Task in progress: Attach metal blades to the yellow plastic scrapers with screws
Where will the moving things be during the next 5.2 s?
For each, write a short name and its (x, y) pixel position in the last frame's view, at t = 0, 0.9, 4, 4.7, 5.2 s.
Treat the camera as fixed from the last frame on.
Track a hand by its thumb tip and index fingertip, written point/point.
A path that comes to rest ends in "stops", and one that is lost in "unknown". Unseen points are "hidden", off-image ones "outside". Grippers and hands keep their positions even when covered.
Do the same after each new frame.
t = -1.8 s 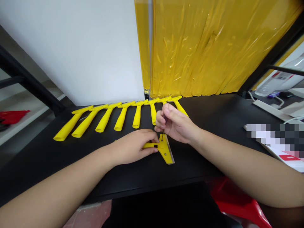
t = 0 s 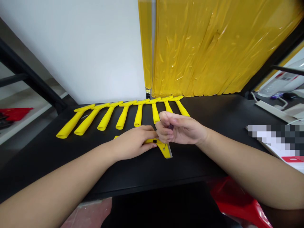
right hand: (168, 119)/(171, 126) (169, 137)/(173, 133) (169, 121)/(166, 128) (171, 120)/(164, 130) (168, 116)/(168, 125)

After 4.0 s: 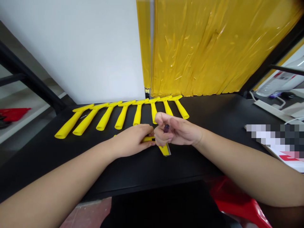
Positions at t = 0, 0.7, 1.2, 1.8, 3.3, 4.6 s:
right hand: (168, 121)/(165, 127) (170, 119)/(163, 129) (167, 116)/(166, 124) (168, 116)/(157, 128) (166, 121)/(166, 140) (166, 123)/(168, 135)

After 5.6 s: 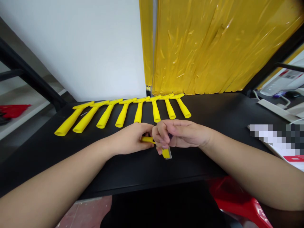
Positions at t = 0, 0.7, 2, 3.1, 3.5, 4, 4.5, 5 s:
small purple-handled screwdriver: (170, 136) (170, 134) (175, 116) (171, 122) (171, 122) (170, 120) (170, 121) (175, 124)
metal scraper blade: (170, 152) (170, 152) (175, 146) stops
small metal screw: hidden hidden (163, 145) (164, 144) (164, 143) (165, 141) stops
left hand: (155, 145)/(157, 142) (155, 146)/(157, 141) (153, 141)/(156, 135) (153, 140)/(158, 134) (153, 140)/(157, 132) (154, 139)/(156, 132) (155, 138)/(157, 131) (156, 139)/(158, 133)
right hand: (169, 127)/(171, 142) (169, 121)/(165, 137) (162, 123)/(168, 123) (162, 134)/(159, 126) (160, 133)/(163, 130) (159, 131)/(164, 124) (161, 127)/(162, 127) (162, 125)/(163, 127)

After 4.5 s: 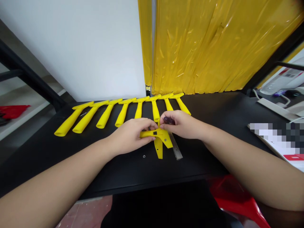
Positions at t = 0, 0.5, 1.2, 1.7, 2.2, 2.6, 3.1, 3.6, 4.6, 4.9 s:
yellow plastic scraper handle: (147, 134) (147, 135) (144, 125) (144, 126) (144, 128) (144, 128) (144, 127) (144, 127) (140, 122) (139, 123)
small purple-handled screwdriver: (170, 121) (175, 124) (181, 128) (182, 132) (182, 132) (181, 128) (171, 121) (171, 121) (173, 131) (171, 138)
small metal screw: (165, 139) (166, 141) (163, 123) (163, 126) (163, 128) (163, 128) (161, 128) (161, 127) hidden hidden
left hand: (155, 138)/(157, 130) (156, 139)/(158, 133) (152, 127)/(152, 120) (152, 128)/(152, 121) (152, 130)/(153, 123) (152, 129)/(153, 123) (151, 129)/(151, 122) (151, 129)/(151, 123) (147, 121)/(146, 118) (147, 123)/(146, 120)
right hand: (160, 127)/(161, 127) (161, 125)/(162, 126) (169, 124)/(169, 120) (165, 129)/(162, 129) (167, 132)/(163, 133) (159, 124)/(164, 125) (160, 132)/(161, 121) (159, 128)/(161, 128) (169, 137)/(168, 138) (167, 144)/(163, 145)

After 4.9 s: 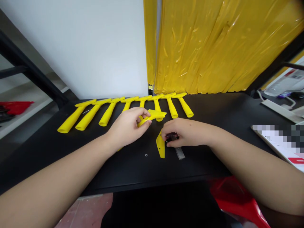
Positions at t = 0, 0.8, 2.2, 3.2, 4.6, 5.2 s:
yellow plastic scraper handle: (142, 122) (142, 123) (142, 123) (136, 152) (148, 155) (137, 157)
small purple-handled screwdriver: (173, 137) hidden (189, 124) (184, 128) (190, 123) (196, 147)
yellow plastic clamp plate: (161, 144) (159, 148) (182, 136) (184, 142) (187, 129) (187, 129)
left hand: (150, 121)/(149, 119) (150, 122)/(149, 119) (150, 123)/(148, 120) (147, 138)/(151, 127) (151, 155)/(158, 139) (138, 156)/(146, 146)
right hand: (169, 143)/(165, 144) (163, 142)/(159, 144) (187, 133)/(181, 135) (178, 139)/(180, 133) (182, 130)/(183, 124) (165, 174)/(152, 165)

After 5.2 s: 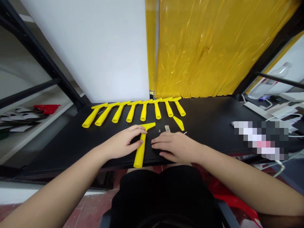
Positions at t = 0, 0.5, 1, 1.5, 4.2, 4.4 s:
yellow plastic scraper handle: (142, 143) (125, 148) (120, 142) (109, 146) hidden (105, 142)
small purple-handled screwdriver: (183, 134) (188, 132) (201, 133) (193, 126) (128, 142) (128, 142)
yellow plastic clamp plate: (179, 123) (179, 123) (177, 121) (179, 123) (202, 100) hidden
left hand: (143, 142)/(148, 136) (129, 146)/(133, 143) (122, 144)/(129, 136) (115, 147)/(118, 137) unknown
right hand: (162, 153)/(153, 148) (163, 148)/(157, 140) (168, 136)/(170, 122) (192, 127)/(188, 125) (196, 106)/(193, 102) (197, 102)/(195, 98)

